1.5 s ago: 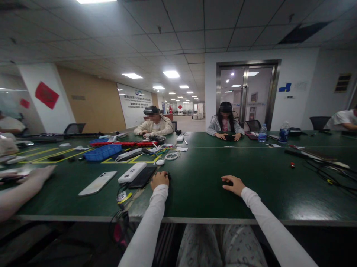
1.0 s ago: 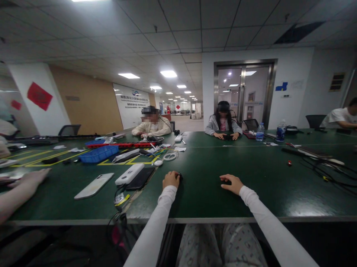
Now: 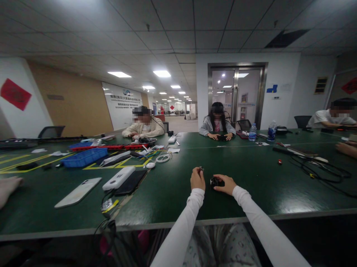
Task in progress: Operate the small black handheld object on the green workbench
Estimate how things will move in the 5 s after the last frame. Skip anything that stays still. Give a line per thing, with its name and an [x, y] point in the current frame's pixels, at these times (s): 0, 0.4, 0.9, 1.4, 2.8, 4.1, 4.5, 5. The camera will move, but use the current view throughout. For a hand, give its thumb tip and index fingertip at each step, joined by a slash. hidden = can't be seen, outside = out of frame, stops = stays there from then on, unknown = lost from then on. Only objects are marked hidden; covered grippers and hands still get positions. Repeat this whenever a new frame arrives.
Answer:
small black handheld object: [213, 182] [215, 180] [188, 175] [161, 179] stops
left hand: [201, 172]/[201, 169] [213, 180]/[214, 176] [187, 176]/[188, 173] [158, 176]/[158, 174] [158, 178]/[158, 177] stops

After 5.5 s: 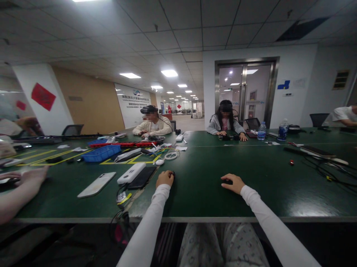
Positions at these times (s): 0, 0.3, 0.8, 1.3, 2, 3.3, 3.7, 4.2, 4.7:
small black handheld object: [173, 174] [195, 176] [221, 176] [221, 178] [176, 174] [167, 177] stops
left hand: [172, 175]/[173, 173] [195, 176]/[196, 174] [220, 178]/[221, 176] [215, 171]/[215, 168] [175, 171]/[175, 169] [164, 175]/[162, 174] stops

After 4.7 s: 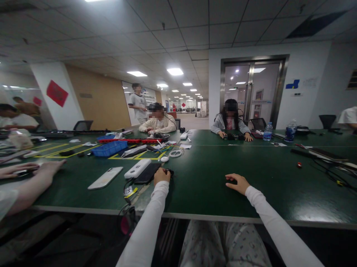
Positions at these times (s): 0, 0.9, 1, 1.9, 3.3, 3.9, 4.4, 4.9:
small black handheld object: [171, 173] [194, 174] [206, 175] [224, 178] [172, 172] [174, 172] [174, 172] [202, 173]
left hand: [168, 171]/[165, 171] [193, 173]/[192, 173] [205, 176]/[205, 174] [211, 167]/[210, 164] [171, 168]/[170, 167] [172, 170]/[171, 169] [173, 170]/[172, 170] [201, 172]/[201, 171]

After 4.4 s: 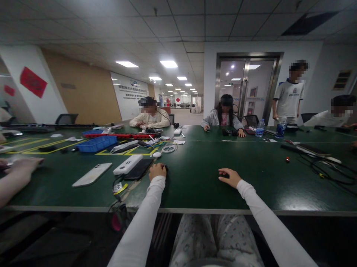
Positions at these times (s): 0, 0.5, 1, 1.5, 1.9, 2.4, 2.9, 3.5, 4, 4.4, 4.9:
small black handheld object: [166, 168] [194, 169] [217, 172] [216, 173] [216, 170] [183, 167] [160, 169] stops
left hand: [164, 167]/[164, 166] [194, 168]/[194, 167] [215, 173]/[216, 170] [204, 163]/[204, 160] [215, 170]/[216, 166] [183, 165]/[183, 163] [158, 166]/[157, 165] [157, 166]/[155, 166] [158, 167]/[156, 166] stops

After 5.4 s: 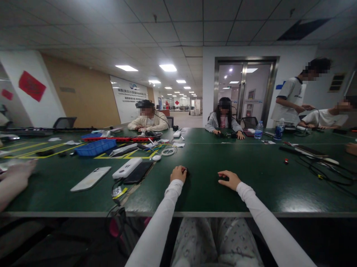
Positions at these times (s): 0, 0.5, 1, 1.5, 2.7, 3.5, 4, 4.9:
small black handheld object: [186, 172] [217, 174] [215, 176] [216, 173] [158, 173] [158, 173] [159, 173] [195, 173]
left hand: [185, 171]/[185, 170] [215, 175]/[216, 173] [209, 168]/[209, 166] [214, 172]/[215, 169] [155, 170]/[153, 169] [157, 171]/[156, 171] [157, 171]/[157, 170] [194, 173]/[197, 170]

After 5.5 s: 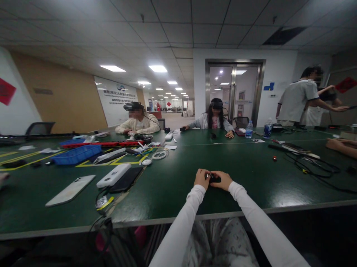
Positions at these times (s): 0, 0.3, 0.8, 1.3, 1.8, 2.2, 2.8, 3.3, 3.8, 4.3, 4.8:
small black handheld object: [209, 177] [209, 178] [209, 176] [165, 176] [161, 176] [162, 176] [163, 176] [166, 176] [201, 177] [209, 177] [209, 178]
left hand: [208, 176]/[209, 173] [199, 170]/[199, 166] [205, 176]/[207, 172] [163, 173]/[163, 171] [158, 175]/[157, 173] [160, 175]/[159, 173] [161, 175]/[160, 173] [165, 176]/[165, 174] [201, 177]/[202, 174] [208, 175]/[208, 173] [204, 172]/[204, 169]

